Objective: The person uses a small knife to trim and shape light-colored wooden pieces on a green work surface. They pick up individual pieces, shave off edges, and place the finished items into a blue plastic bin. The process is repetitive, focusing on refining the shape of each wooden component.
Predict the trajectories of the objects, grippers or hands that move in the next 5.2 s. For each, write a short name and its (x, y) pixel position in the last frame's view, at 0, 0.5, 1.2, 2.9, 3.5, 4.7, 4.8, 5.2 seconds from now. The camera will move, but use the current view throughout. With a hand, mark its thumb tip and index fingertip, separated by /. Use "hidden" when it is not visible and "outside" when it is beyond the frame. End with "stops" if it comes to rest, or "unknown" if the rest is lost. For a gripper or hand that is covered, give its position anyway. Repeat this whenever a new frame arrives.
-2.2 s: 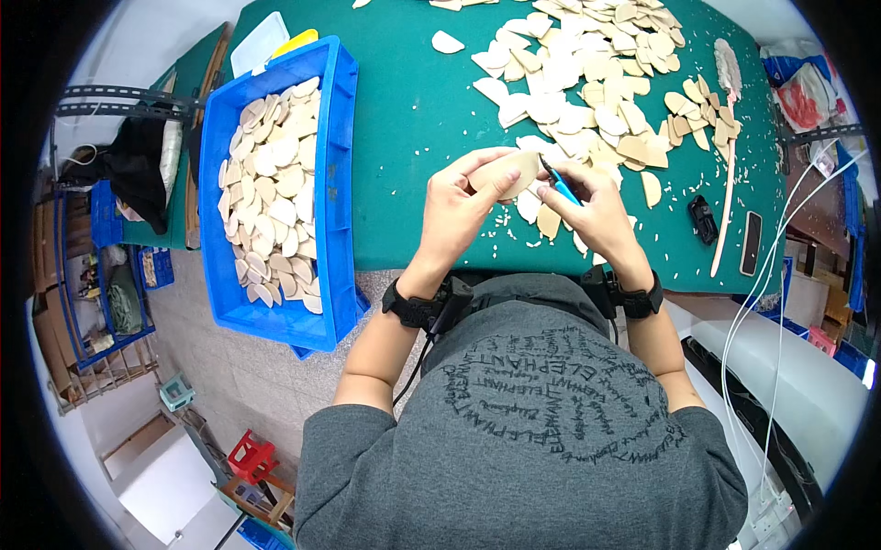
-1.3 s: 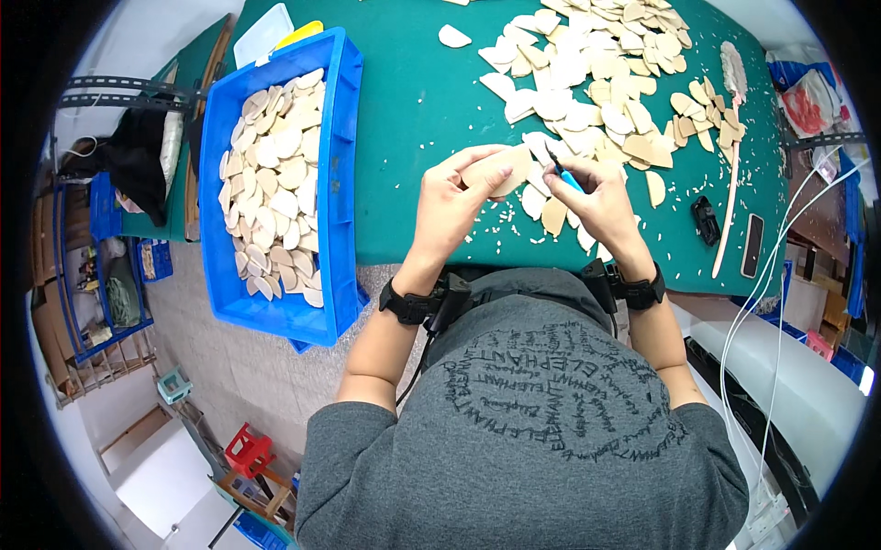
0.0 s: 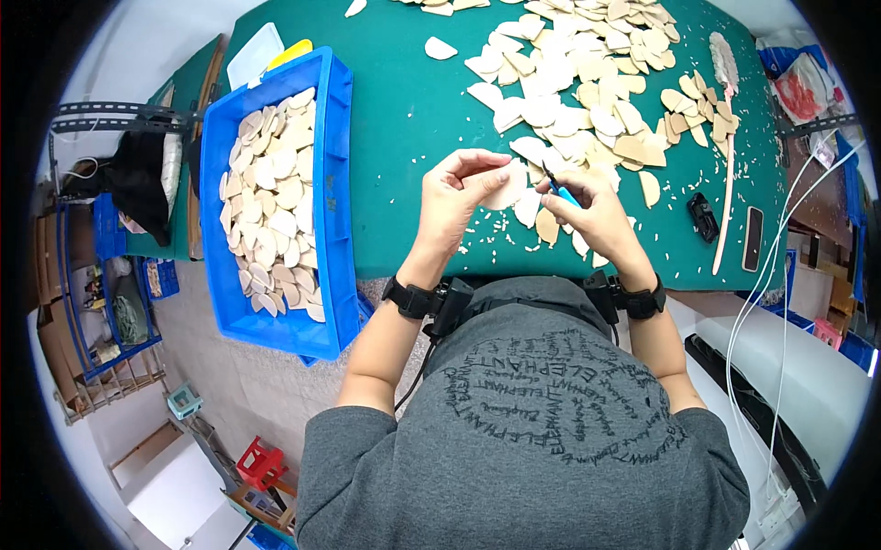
blue-handled cutter: (564, 195) (554, 196) (555, 187) (558, 176) (554, 176) (553, 157) (555, 159) (589, 183)
half-round wooden piece: hidden hidden hidden (505, 153) (488, 160) (462, 192) (453, 195) hidden
left hand: (505, 174)/(499, 160) (508, 176)/(502, 160) (491, 179)/(486, 166) (519, 156)/(508, 134) (498, 157)/(488, 141) (472, 193)/(470, 180) (457, 194)/(453, 178) (404, 147)/(398, 143)
right hand: (544, 200)/(541, 196) (537, 206)/(536, 197) (538, 193)/(540, 190) (540, 181)/(540, 172) (533, 178)/(532, 172) (519, 162)/(525, 154) (521, 166)/(528, 158) (565, 188)/(570, 178)

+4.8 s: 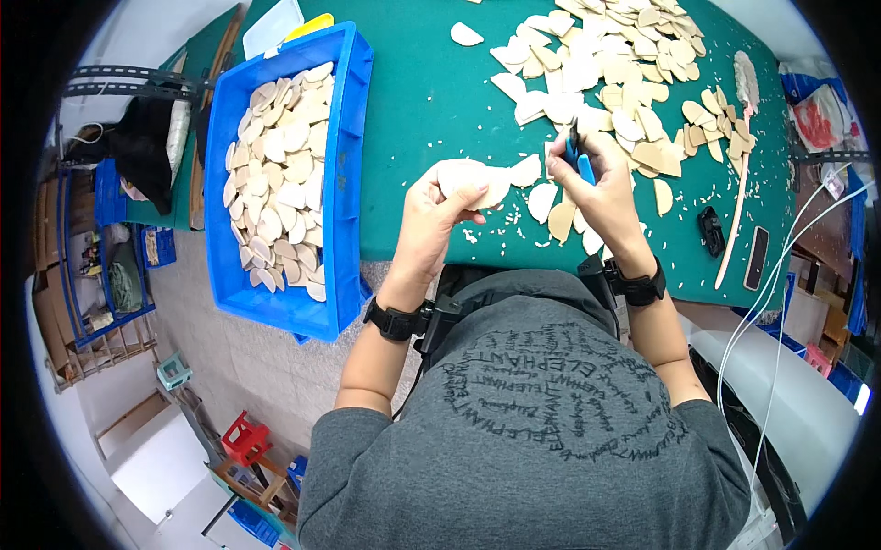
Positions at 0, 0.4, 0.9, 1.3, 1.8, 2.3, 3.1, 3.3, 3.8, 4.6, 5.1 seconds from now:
blue-handled cutter: (581, 158) (609, 185) (593, 199) (578, 191) (575, 192) (599, 184) (583, 194) (614, 212) (620, 236) (598, 213) (594, 210)
half-round wooden piece: (524, 172) (524, 172) (547, 172) (531, 173) (529, 177) (370, 164) (281, 164) hidden hidden hidden hidden
pale half-round wooden piece: (541, 202) (541, 202) (541, 202) (541, 202) (541, 202) (541, 202) (541, 202) (541, 202) (543, 182) (550, 200) (547, 203)
left hand: (478, 183)/(474, 166) (423, 129)/(417, 125) (548, 176)/(548, 162) (538, 175)/(536, 158) (537, 179)/(533, 160) (362, 162)/(361, 147) (275, 159)/(274, 146) (339, 139)/(322, 125) (548, 193)/(538, 181) (562, 202)/(558, 173) (561, 201)/(558, 177)
right hand: (546, 162)/(553, 154) (585, 188)/(590, 179) (574, 199)/(579, 191) (558, 196)/(560, 179) (558, 195)/(559, 188) (570, 189)/(573, 177) (555, 193)/(566, 185) (585, 207)/(594, 203) (599, 229)/(604, 224) (581, 219)/(579, 194) (581, 212)/(580, 199)

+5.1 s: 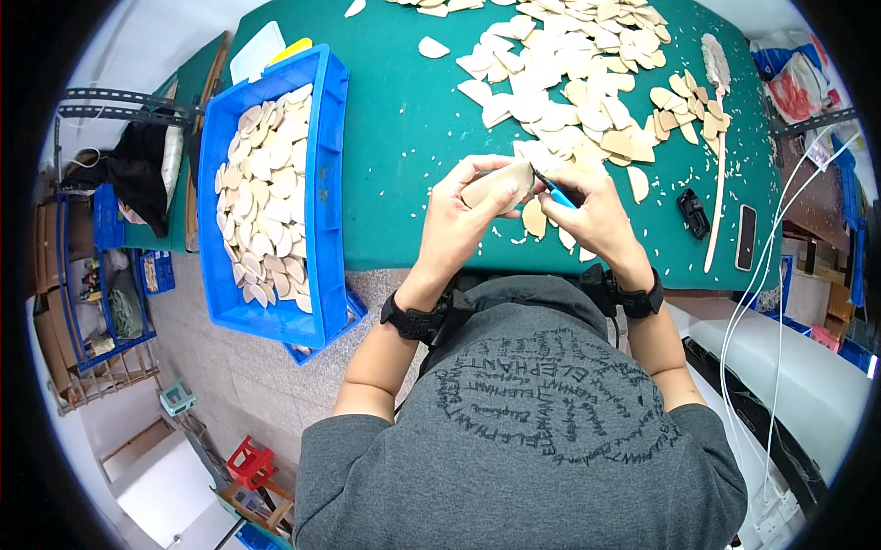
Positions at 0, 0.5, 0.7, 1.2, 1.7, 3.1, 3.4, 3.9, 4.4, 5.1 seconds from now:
blue-handled cutter: (556, 194) (597, 180) (609, 182) (602, 201) (559, 194) (616, 198) (590, 199) (572, 183) (567, 180) (588, 168)
pale half-round wooden piece: (498, 186) (259, 197) hidden hidden hidden hidden hidden hidden hidden hidden
pale half-round wooden piece: (522, 150) (522, 150) (522, 150) (525, 168) (511, 185) hidden hidden hidden hidden hidden
tan half-round wooden piece: (534, 217) (534, 217) (534, 217) (534, 217) (534, 217) (536, 217) (533, 169) (515, 163) (514, 163) (366, 148)
left hand: (515, 184)/(514, 164) (268, 185)/(244, 178) (395, 145)/(375, 127) (531, 162)/(537, 156) (524, 176)/(531, 167) (543, 225)/(527, 208) (535, 173)/(529, 153) (524, 167)/(514, 147) (522, 169)/(513, 147) (368, 151)/(361, 141)
right hand: (543, 197)/(541, 185) (578, 184)/(574, 176) (589, 185)/(586, 177) (586, 202)/(586, 191) (544, 200)/(540, 181) (596, 198)/(595, 191) (572, 197)/(571, 186) (555, 189)/(552, 173) (551, 183)/(549, 169) (566, 167)/(564, 164)

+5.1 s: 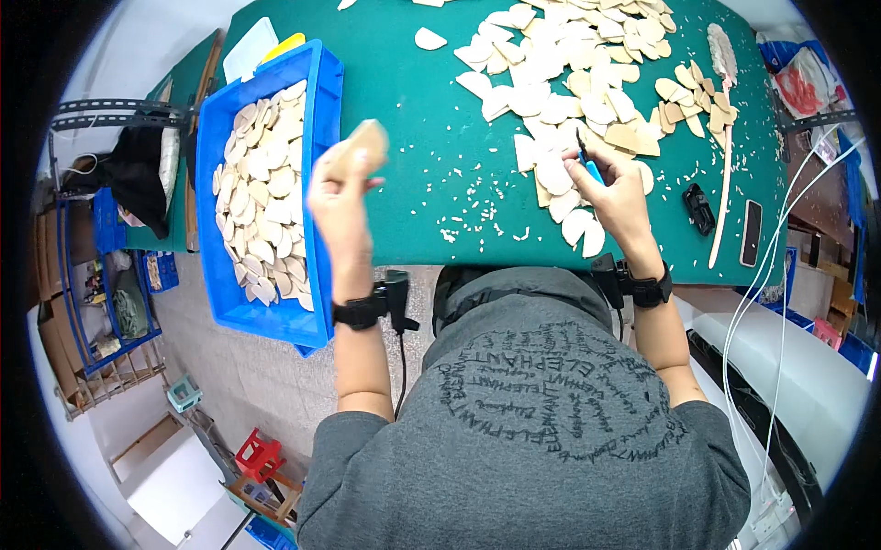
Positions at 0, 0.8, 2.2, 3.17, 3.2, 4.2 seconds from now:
blue-handled cutter: (591, 166) (615, 199) (578, 177) (623, 190) (623, 190) (633, 181)
pale half-round wooden piece: (553, 175) (560, 175) (516, 175) hidden hidden hidden
half-round wooden piece: hidden hidden hidden (563, 152) (567, 151) (591, 176)
left hand: (362, 154)/(354, 143) (569, 172)/(568, 160) (529, 167)/(528, 153) (572, 149)/(568, 137) (576, 148)/(573, 136) (595, 176)/(585, 158)
right hand: (568, 166)/(566, 162) (600, 198)/(600, 183) (559, 180)/(557, 170) (608, 187)/(607, 174) (607, 185)/(606, 172) (621, 184)/(617, 161)

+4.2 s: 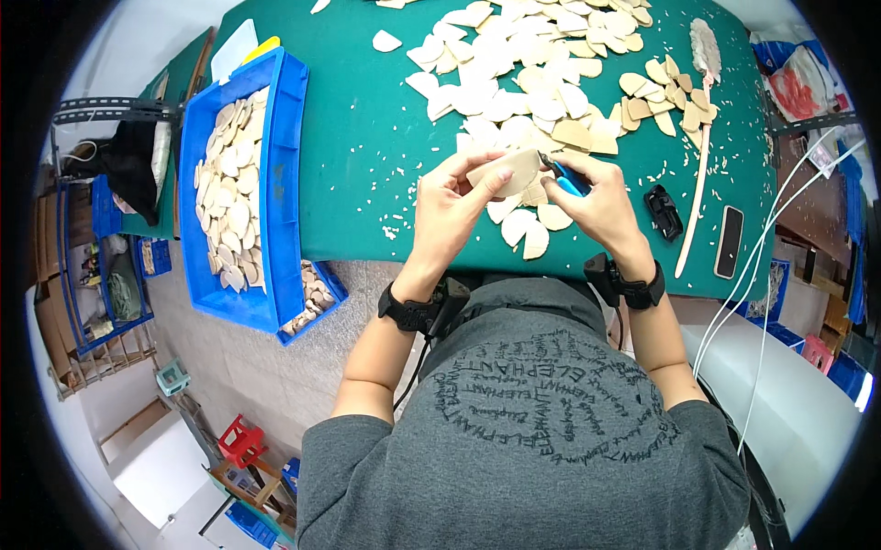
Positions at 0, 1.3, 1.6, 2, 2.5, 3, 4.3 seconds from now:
blue-handled cutter: (564, 179) (600, 194) (587, 197) (546, 195) (512, 185) (501, 183) (576, 198)
tan half-round wooden piece: hidden (531, 172) (522, 171) (463, 173) (452, 176) (441, 174) hidden
left hand: (507, 173)/(503, 155) (541, 187)/(528, 168) (515, 167)/(511, 166) (449, 142)/(486, 159) (450, 183)/(454, 154) (439, 180)/(443, 149) (504, 149)/(490, 137)
right hand: (548, 182)/(548, 158) (582, 194)/(583, 187) (569, 198)/(571, 191) (525, 196)/(526, 183) (490, 191)/(493, 179) (480, 187)/(483, 179) (555, 198)/(558, 190)

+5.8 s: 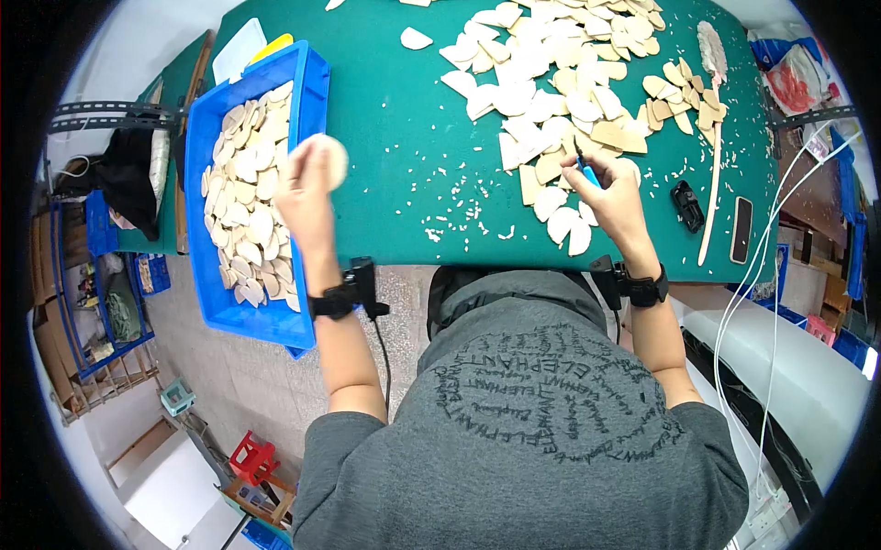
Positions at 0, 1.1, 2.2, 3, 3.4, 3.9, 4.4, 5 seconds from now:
blue-handled cutter: (588, 172) (576, 177) (556, 166) (611, 187) (574, 179) (557, 175) (551, 174) (565, 165)
tan half-round wooden piece: hidden (523, 150) (479, 154) hidden hidden hidden hidden hidden
half-round wooden piece: hidden hidden hidden (532, 138) (516, 142) (504, 150) (497, 150) (366, 140)
left hand: (315, 151)/(315, 142) (524, 150)/(521, 131) (480, 154)/(476, 136) (533, 150)/(521, 145) (526, 144)/(518, 131) (514, 150)/(505, 139) (510, 151)/(497, 145) (370, 142)/(365, 130)
right hand: (566, 173)/(565, 167) (557, 174)/(554, 164) (534, 165)/(532, 160) (593, 187)/(593, 182) (557, 178)/(556, 167) (539, 178)/(537, 166) (534, 176)/(534, 164) (541, 164)/(544, 161)

